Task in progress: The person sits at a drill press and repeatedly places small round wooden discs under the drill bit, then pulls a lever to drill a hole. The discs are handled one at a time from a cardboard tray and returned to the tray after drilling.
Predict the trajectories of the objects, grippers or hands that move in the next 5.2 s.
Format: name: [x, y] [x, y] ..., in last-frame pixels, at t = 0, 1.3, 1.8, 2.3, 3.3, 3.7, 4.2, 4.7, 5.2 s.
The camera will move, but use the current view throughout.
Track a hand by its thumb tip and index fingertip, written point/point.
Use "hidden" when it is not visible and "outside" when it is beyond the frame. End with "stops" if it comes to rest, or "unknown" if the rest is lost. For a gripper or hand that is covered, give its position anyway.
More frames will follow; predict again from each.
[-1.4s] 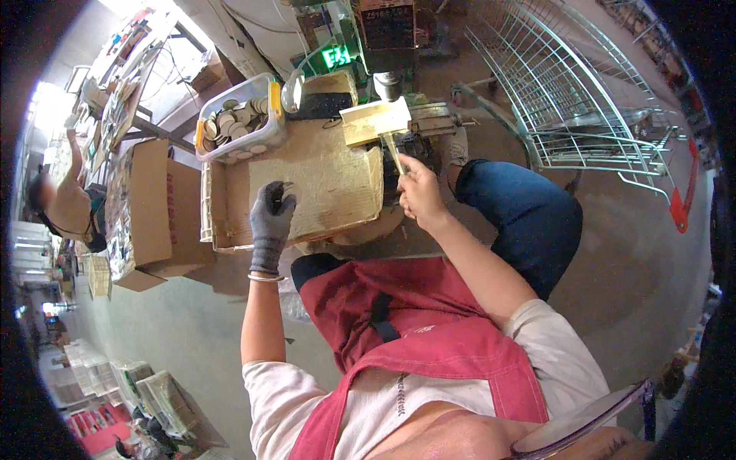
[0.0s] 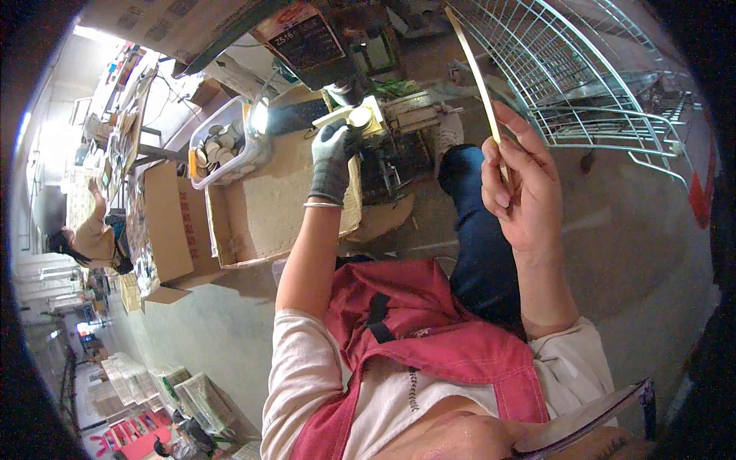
thin wooden stick: [481, 90] [494, 83] [404, 115] [397, 119] [397, 120] [398, 120] hidden hidden hidden
left hand: [347, 128]/[350, 123] [371, 122]/[357, 114] [372, 123]/[361, 113] [374, 123]/[360, 111] [376, 123]/[362, 114] [379, 124]/[362, 114] [374, 123]/[359, 119] stops
right hand: [507, 144]/[492, 110] [522, 139]/[507, 109] [442, 123]/[425, 114] [424, 129]/[418, 124] [423, 129]/[417, 125] [425, 127]/[419, 124] outside outside outside

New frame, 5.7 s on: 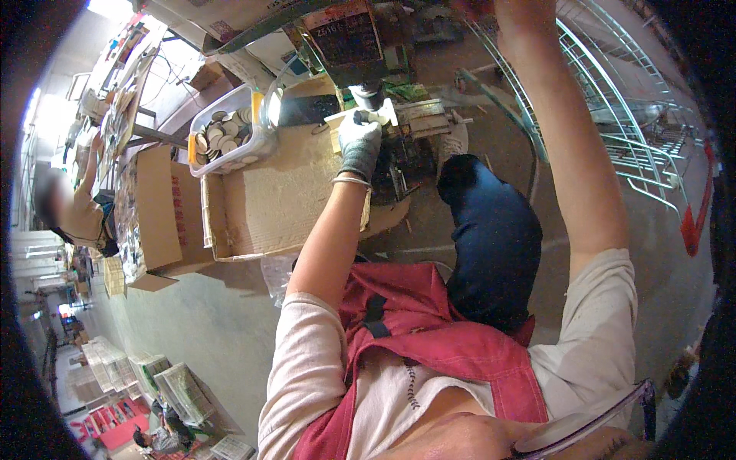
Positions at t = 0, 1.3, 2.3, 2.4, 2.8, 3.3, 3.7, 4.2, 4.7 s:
thin wooden stick: hidden [459, 60] [491, 36] [496, 33] [517, 20] outside outside outside [528, 14]
drill press feed lever: hidden [433, 62] outside outside hidden hidden hidden hidden hidden
left hand: [375, 123]/[374, 120] [373, 121]/[366, 119] [381, 118]/[375, 113] [378, 119]/[372, 114] [371, 125]/[366, 123] [283, 158]/[288, 159] [218, 133]/[219, 131] [300, 6]/outside [263, 23]/[260, 7]
right hand: outside [457, 91]/[445, 94] outside outside [484, 33]/[469, 41] [488, 40]/[465, 43] [480, 40]/[460, 47] [491, 41]/[496, 66] [500, 44]/[485, 56]

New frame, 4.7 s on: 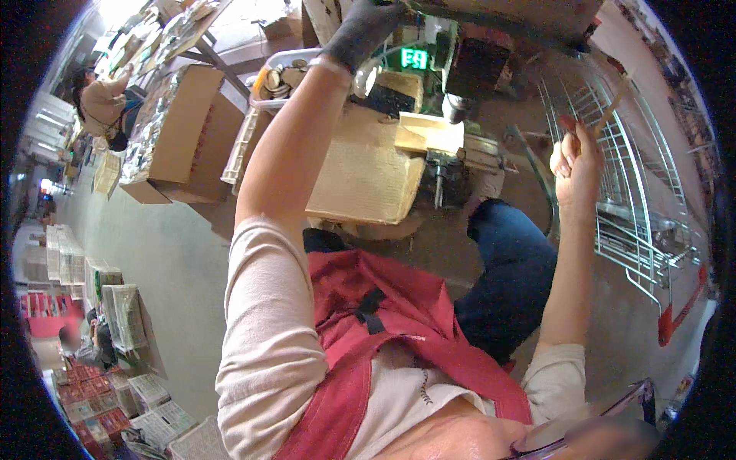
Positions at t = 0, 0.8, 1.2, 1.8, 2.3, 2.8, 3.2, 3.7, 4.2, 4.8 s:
thin wooden stick: [609, 110] [590, 111] [610, 108] [601, 107] [611, 99] [608, 92] [625, 180] [414, 187] [370, 147] hidden
clear tub of discs with orange latches: [284, 80] [297, 82] [233, 82] [222, 296] [304, 334] [303, 310] [297, 328] [298, 333] [293, 363] [301, 348]
left hand: [406, 4]/outside [296, 88]/[301, 87] [226, 113]/[235, 102] [223, 319]/[226, 321] [305, 347]/[305, 348] [305, 331]/[300, 325] [305, 348]/[301, 348] [305, 345]/[310, 342] [305, 376]/[308, 372] [304, 361]/[304, 361]
right hand: [579, 122]/[565, 125] [573, 125]/[559, 122] [577, 127]/[563, 126] [581, 120]/[564, 118] [590, 120]/[576, 115] [586, 113]/[575, 110] [606, 169]/[591, 165] [425, 217]/[424, 202] [401, 163]/[390, 148] [303, 268]/[299, 258]

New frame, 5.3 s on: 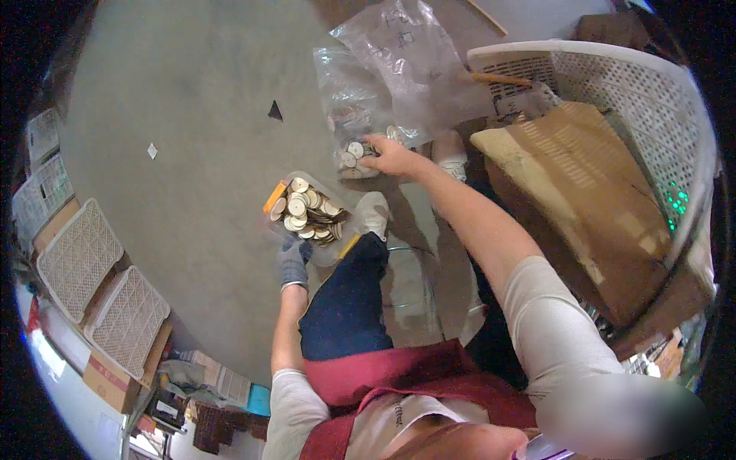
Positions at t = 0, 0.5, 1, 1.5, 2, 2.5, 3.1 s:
clear tub of discs with orange latches: [309, 215] [310, 210] [317, 213] [313, 209] [313, 201] [316, 164] [338, 153]
clear plastic bag with discs: [361, 129] [345, 133] [328, 172] [322, 203] [329, 193] [340, 151] [348, 148]
empty clear plastic bag: [416, 63] [416, 63] [416, 63] [416, 63] [416, 63] [405, 52] [409, 77]
left hand: [303, 238]/[300, 233] [300, 234]/[298, 226] [300, 227]/[307, 221] [308, 237]/[305, 222] [300, 221]/[305, 215] [300, 177]/[303, 172] [329, 238]/[323, 235]
right hand: [362, 163]/[365, 137] [345, 128]/[374, 111] [347, 184]/[340, 173] [335, 225]/[336, 218] [337, 200]/[325, 189] [428, 110]/[430, 116] [459, 106]/[446, 107]

